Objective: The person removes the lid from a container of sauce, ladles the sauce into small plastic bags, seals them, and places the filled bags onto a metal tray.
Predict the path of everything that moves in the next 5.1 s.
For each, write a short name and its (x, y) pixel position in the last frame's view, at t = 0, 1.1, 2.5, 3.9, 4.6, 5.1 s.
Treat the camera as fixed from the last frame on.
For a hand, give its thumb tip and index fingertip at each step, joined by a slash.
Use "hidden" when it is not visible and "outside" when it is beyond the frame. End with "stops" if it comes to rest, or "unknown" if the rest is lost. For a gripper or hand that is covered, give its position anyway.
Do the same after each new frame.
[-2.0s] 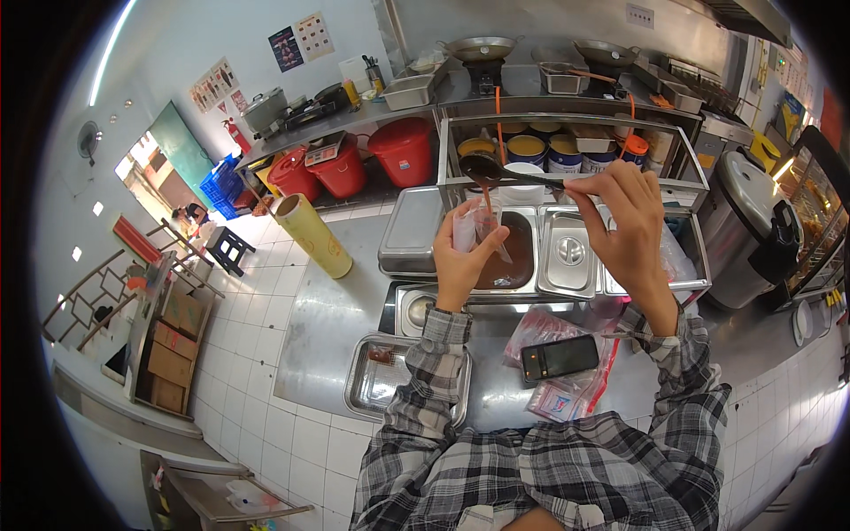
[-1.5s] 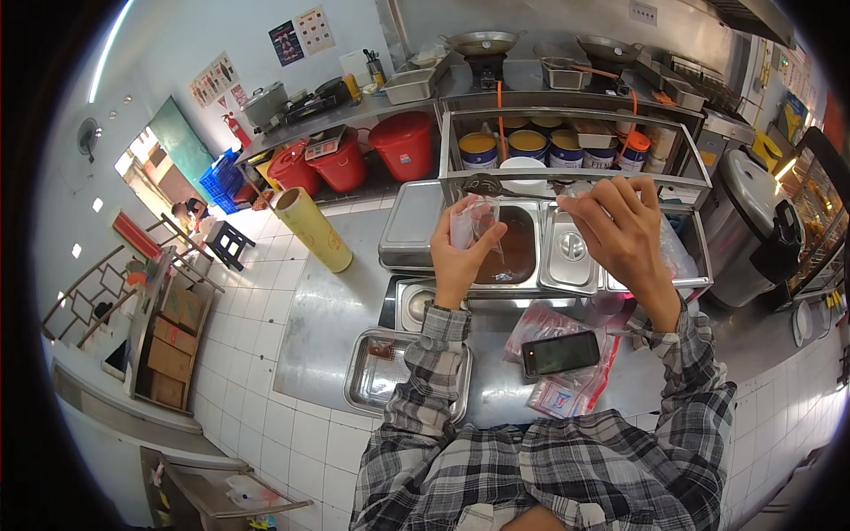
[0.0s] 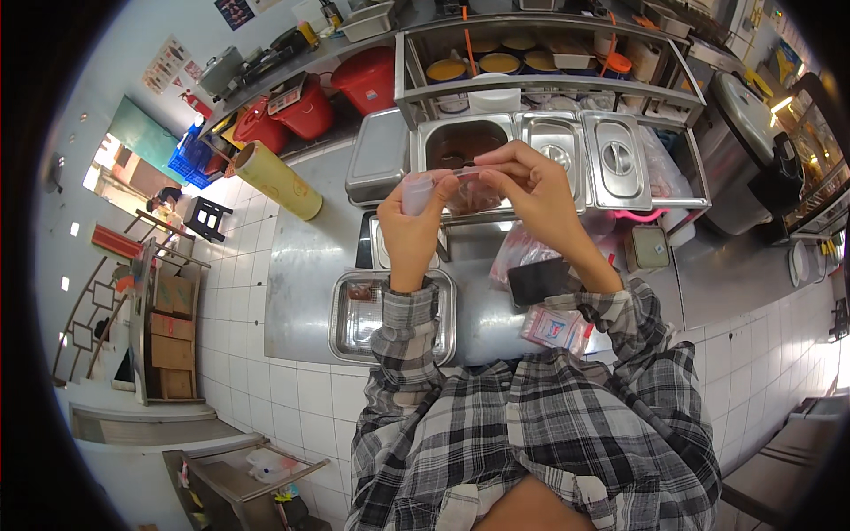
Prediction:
small clear plastic bag: (454, 191) (421, 313) (457, 312) (452, 344) (449, 334) (452, 326)
left hand: (454, 181)/(445, 173) (418, 303)/(414, 303) (457, 290)/(475, 285) (443, 337)/(451, 341) (458, 329)/(457, 333) (460, 323)/(454, 328)
right hand: (486, 175)/(483, 162) (442, 308)/(444, 280) (467, 324)/(473, 294) (474, 335)/(474, 317) (467, 331)/(469, 307) (477, 323)/(466, 299)

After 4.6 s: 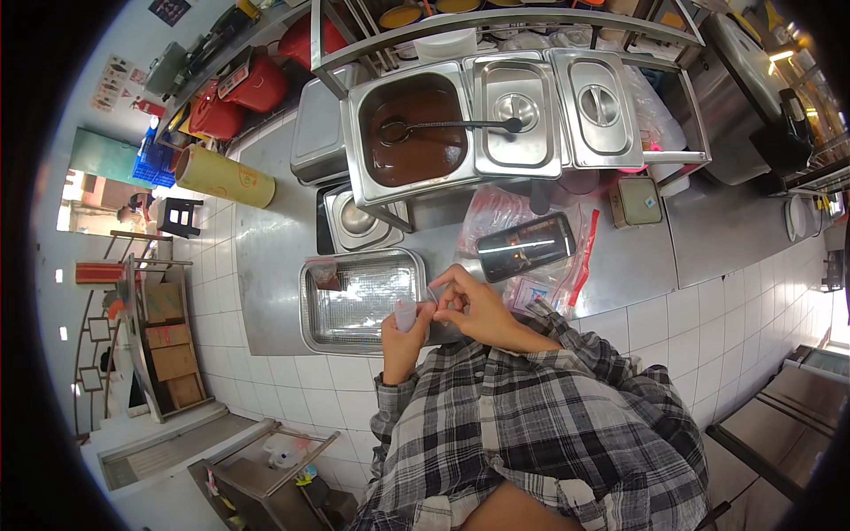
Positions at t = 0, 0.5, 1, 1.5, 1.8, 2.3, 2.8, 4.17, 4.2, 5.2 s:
black ladle: (448, 125) (448, 125) (448, 125) (448, 125) (448, 125) (448, 125) (448, 125) (466, 104) (466, 104) (475, 133)
small clear plastic bag: (420, 313) (421, 307) (423, 299) (425, 310) (424, 304) (425, 307) (420, 306) (405, 301) stops
left hand: (429, 306)/(430, 309) (430, 301)/(425, 306) (431, 301)/(431, 301) (445, 323)/(429, 278) (429, 299)/(428, 284) (446, 315)/(435, 271) (447, 323)/(433, 277) (430, 308)/(412, 270) (430, 308)/(413, 270) (417, 294)/(411, 268)
right hand: (439, 310)/(438, 283) (448, 301)/(431, 278) (440, 309)/(430, 266) (446, 310)/(424, 254) (445, 312)/(432, 250) (447, 310)/(431, 249) (445, 312)/(425, 267) (502, 85)/(500, 82) (503, 86)/(500, 82) (518, 133)/(501, 118)

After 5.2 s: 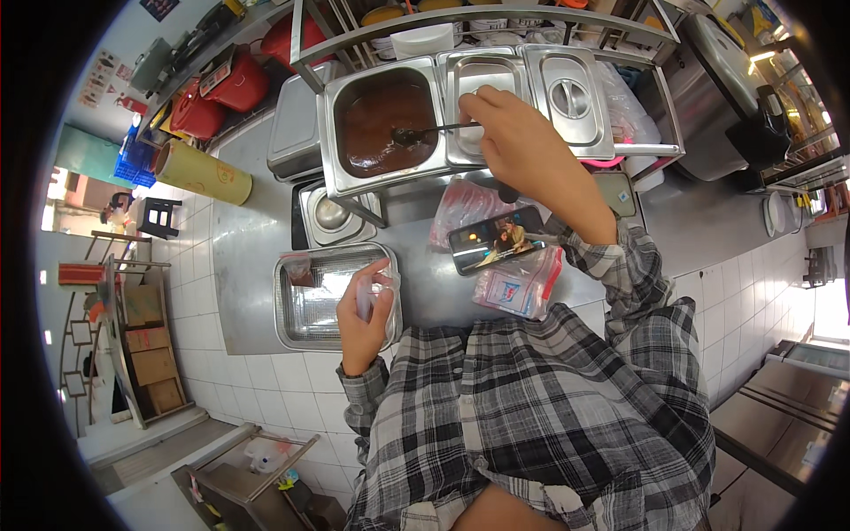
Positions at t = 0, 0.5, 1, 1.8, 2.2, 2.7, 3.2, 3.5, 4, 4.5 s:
black ladle: (448, 127) (432, 141) (440, 132) (435, 133) (440, 131) (438, 131) (443, 126) stops
small clear plastic bag: (375, 292) (377, 296) (377, 293) (377, 293) (377, 291) (378, 290) (392, 288) stops
left hand: (389, 287)/(383, 262) (392, 289)/(384, 264) (388, 289)/(383, 264) (388, 288)/(382, 265) (389, 287)/(382, 263) (392, 286)/(387, 263) (405, 282)/(401, 261) (403, 287)/(397, 265) stops
right hand: (489, 126)/(473, 111) (468, 135)/(443, 125) (464, 122)/(445, 102) (449, 126)/(447, 113) (443, 133)/(453, 101) (499, 148)/(495, 99) (637, 189)/(650, 177) (603, 153)/(626, 160) (599, 160)/(620, 156) (618, 191)/(638, 174)

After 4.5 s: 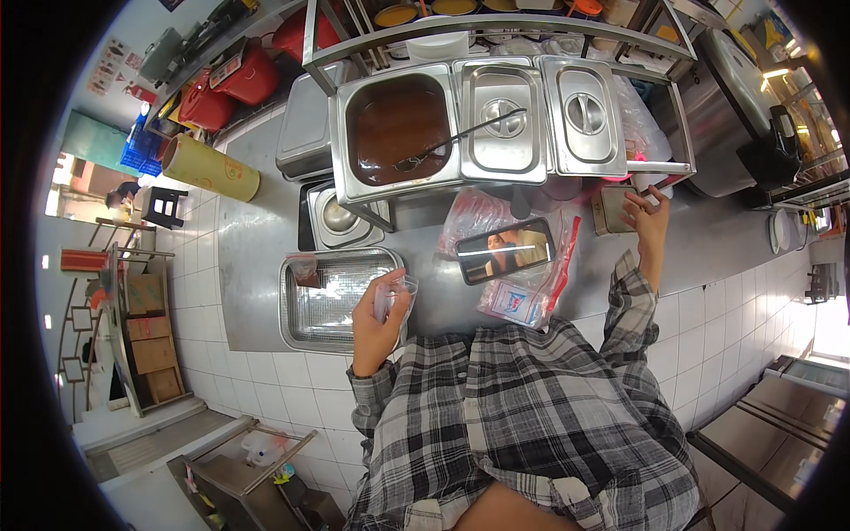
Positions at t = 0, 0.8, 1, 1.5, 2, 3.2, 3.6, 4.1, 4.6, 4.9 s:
right hand: (629, 205)/(649, 189) (634, 195)/(640, 187) (628, 199)/(640, 188) (637, 200)/(631, 186) (623, 200)/(632, 185) (640, 167)/(635, 167) (647, 204)/(651, 195) (652, 203)/(660, 200) (626, 186)/(626, 174) (625, 179)/(633, 176)

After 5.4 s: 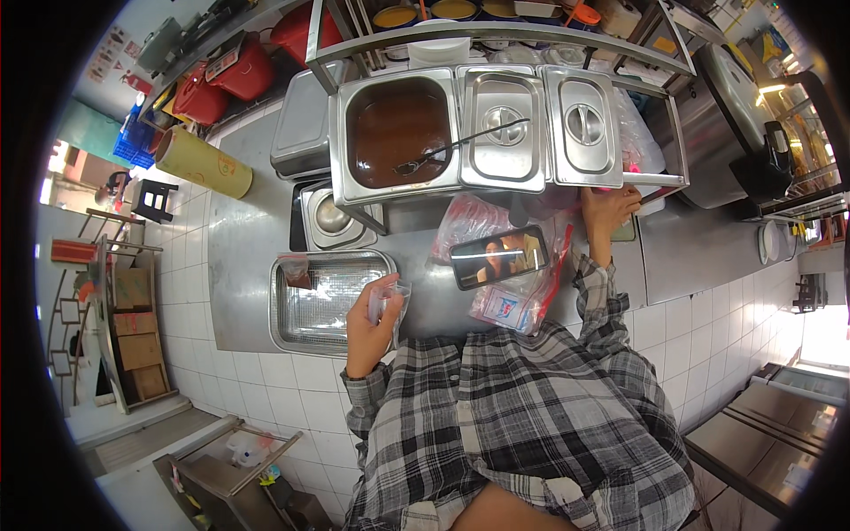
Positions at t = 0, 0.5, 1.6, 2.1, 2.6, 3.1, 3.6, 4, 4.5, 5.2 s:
small clear plastic bag: (388, 303) (387, 301) (390, 301) (392, 300) (411, 302) (412, 309) (409, 312) (404, 310) (406, 303) (402, 302)
left hand: (399, 295)/(394, 275) (400, 295)/(393, 275) (402, 294)/(396, 275) (403, 294)/(398, 274) (426, 302)/(423, 281) (425, 309)/(423, 289) (423, 310)/(420, 289) (420, 308)/(416, 287) (424, 302)/(419, 280) (421, 300)/(410, 272)
right hand: (581, 178)/(629, 184) (586, 182)/(637, 182) (587, 170)/(624, 169) (620, 232)/(631, 218) (626, 290)/(624, 290) (622, 285)/(613, 288) (576, 294)/(568, 282) (544, 363)/(559, 348) (602, 314)/(567, 301) (629, 286)/(540, 266)

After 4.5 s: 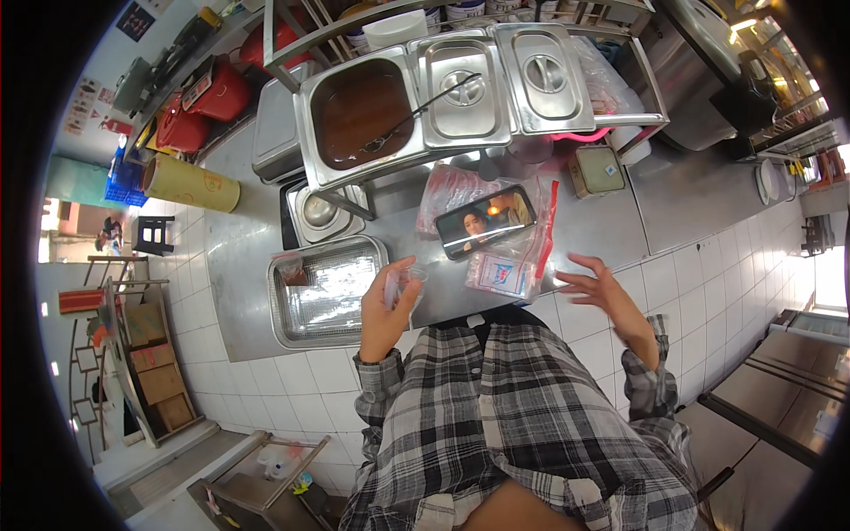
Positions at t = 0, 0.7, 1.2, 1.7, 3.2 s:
small clear plastic bag: (400, 285) (395, 284) (387, 281) (370, 280) (372, 278)
left hand: (418, 282)/(411, 260) (415, 279)/(400, 253) (410, 283)/(389, 252) (393, 284)/(369, 252) (396, 282)/(367, 251)
right hand: (604, 268)/(567, 261) (626, 232)/(526, 223) (564, 172)/(571, 152) (500, 86)/(515, 40) (475, 105)/(467, 97)

